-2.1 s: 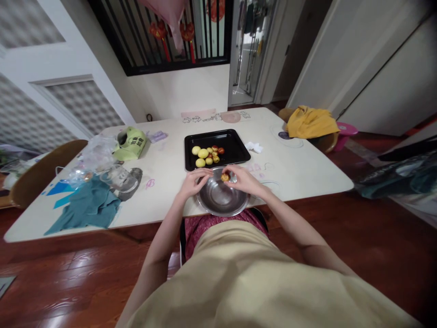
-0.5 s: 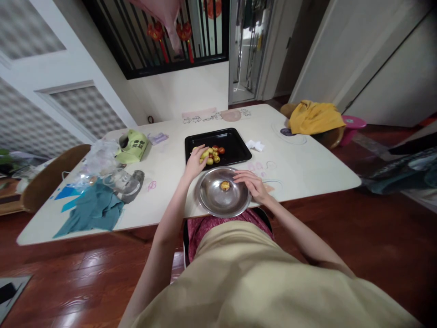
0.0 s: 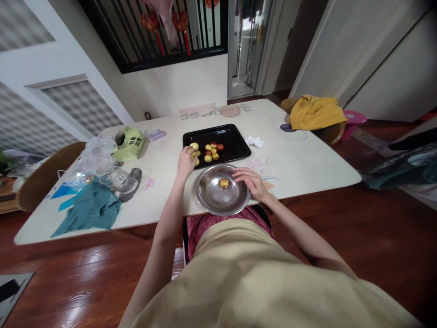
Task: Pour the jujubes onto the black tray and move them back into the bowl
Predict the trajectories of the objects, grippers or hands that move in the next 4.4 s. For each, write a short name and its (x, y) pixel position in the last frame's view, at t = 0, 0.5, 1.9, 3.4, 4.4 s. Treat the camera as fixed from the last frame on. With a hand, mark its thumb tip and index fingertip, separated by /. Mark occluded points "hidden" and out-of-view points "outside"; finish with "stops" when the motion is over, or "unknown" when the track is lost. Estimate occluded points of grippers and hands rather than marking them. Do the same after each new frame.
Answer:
yellow-green jujube: (197, 154) (202, 154) (213, 184) (217, 189) (217, 189)
left hand: (196, 154)/(199, 152) (203, 158)/(205, 152) (213, 188)/(217, 183) (215, 182)/(219, 177) (211, 172)/(214, 173)
right hand: (245, 180)/(234, 184) (244, 180)/(234, 184) (244, 179)/(234, 185) (244, 178)/(234, 185) (218, 152)/(219, 152)

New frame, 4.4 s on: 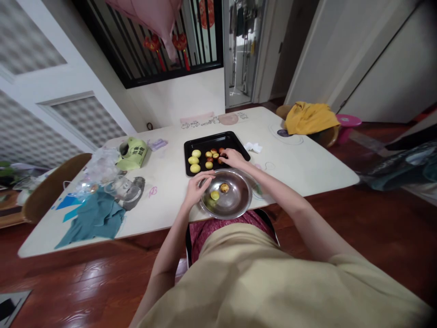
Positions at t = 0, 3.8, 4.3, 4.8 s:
left hand: (212, 178)/(215, 179) (193, 179)/(200, 180) (200, 180)/(207, 181) (207, 184)/(213, 186)
right hand: (218, 159)/(219, 158) (262, 216)/(264, 219) (220, 160)/(222, 159) (228, 163)/(227, 158)

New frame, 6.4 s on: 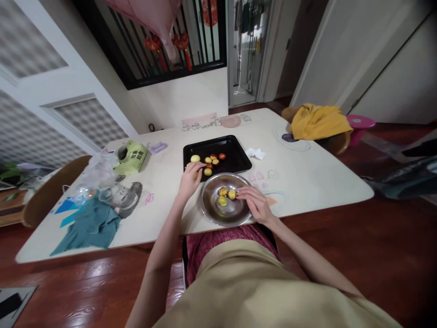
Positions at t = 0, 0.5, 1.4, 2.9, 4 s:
yellow-green jujube: (208, 171) (209, 172) (200, 170) (221, 199) (219, 199)
left hand: (203, 170)/(207, 167) (211, 174)/(212, 172) (201, 171)/(204, 168) (223, 197)/(227, 196) (215, 196)/(221, 198)
right hand: (246, 200)/(236, 200) (248, 199)/(237, 203) (246, 199)/(236, 204) (245, 199)/(237, 205) (227, 160)/(218, 157)

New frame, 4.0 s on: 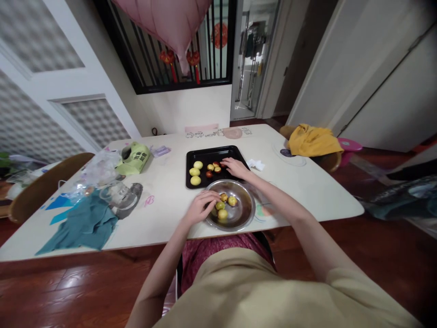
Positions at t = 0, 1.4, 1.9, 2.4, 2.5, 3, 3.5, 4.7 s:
red jujube: (223, 163) (231, 210) stops
red jujube: (209, 174) (209, 174) (209, 174) (209, 174) (209, 174) (208, 175) (206, 173) (214, 199)
left hand: (216, 201)/(222, 204) (216, 201)/(221, 205) (216, 202)/(221, 205) (210, 193)/(215, 193) (205, 185)/(210, 183) (209, 175)/(212, 175) (212, 175)/(211, 170) (215, 202)/(220, 201)
right hand: (227, 169)/(219, 165) (233, 213)/(226, 211) (231, 211)/(226, 210) (241, 220)/(230, 214) stops

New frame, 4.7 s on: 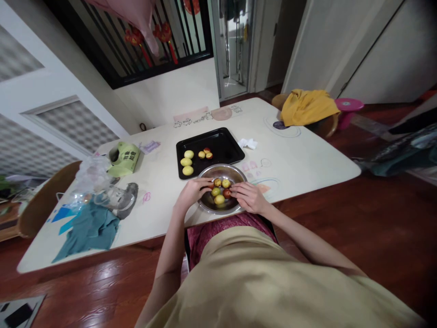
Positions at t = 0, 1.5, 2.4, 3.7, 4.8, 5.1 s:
small yellow-red jujube: (209, 155) (209, 155) (209, 155) (215, 153) (232, 182) (232, 183)
left hand: (211, 188)/(215, 186) (211, 188)/(217, 188) (211, 188)/(218, 189) (212, 189)/(218, 189) (212, 189)/(218, 190) (205, 176)/(211, 175)
right hand: (237, 199)/(228, 197) (238, 197)/(230, 197) (236, 180)/(228, 183) (217, 157)/(212, 153) (231, 184)/(231, 186) (239, 190)/(232, 191)

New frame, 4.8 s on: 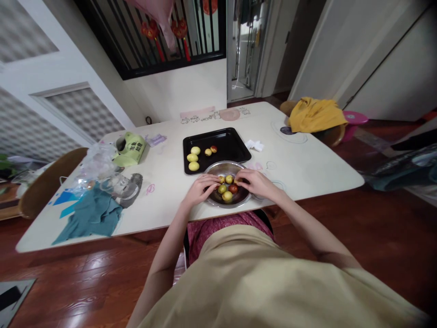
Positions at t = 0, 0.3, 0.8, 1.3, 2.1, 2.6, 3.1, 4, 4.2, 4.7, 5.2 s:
yellow jujube: (208, 152) (208, 152) (208, 152) (207, 154) (214, 191) stops
red-brown speckled jujube: (213, 149) (213, 149) (213, 149) (213, 149) (213, 149) (213, 149) (213, 149) (219, 149) (227, 153) (235, 174) (236, 180)
left hand: (217, 185)/(223, 187) (212, 173)/(217, 172) (208, 154)/(211, 151) (210, 157)/(212, 153) (215, 193)/(217, 189) (215, 188)/(217, 186) (211, 182)/(218, 182) (212, 184)/(221, 184) stops
right hand: (236, 182)/(235, 185) (244, 189)/(237, 189) (241, 193)/(233, 192) (241, 192)/(233, 192) (243, 192)/(234, 192) (244, 191)/(235, 192) (236, 159)/(231, 160) (219, 155)/(216, 151) (227, 157)/(223, 152) (239, 176)/(232, 175) (240, 181)/(232, 181)

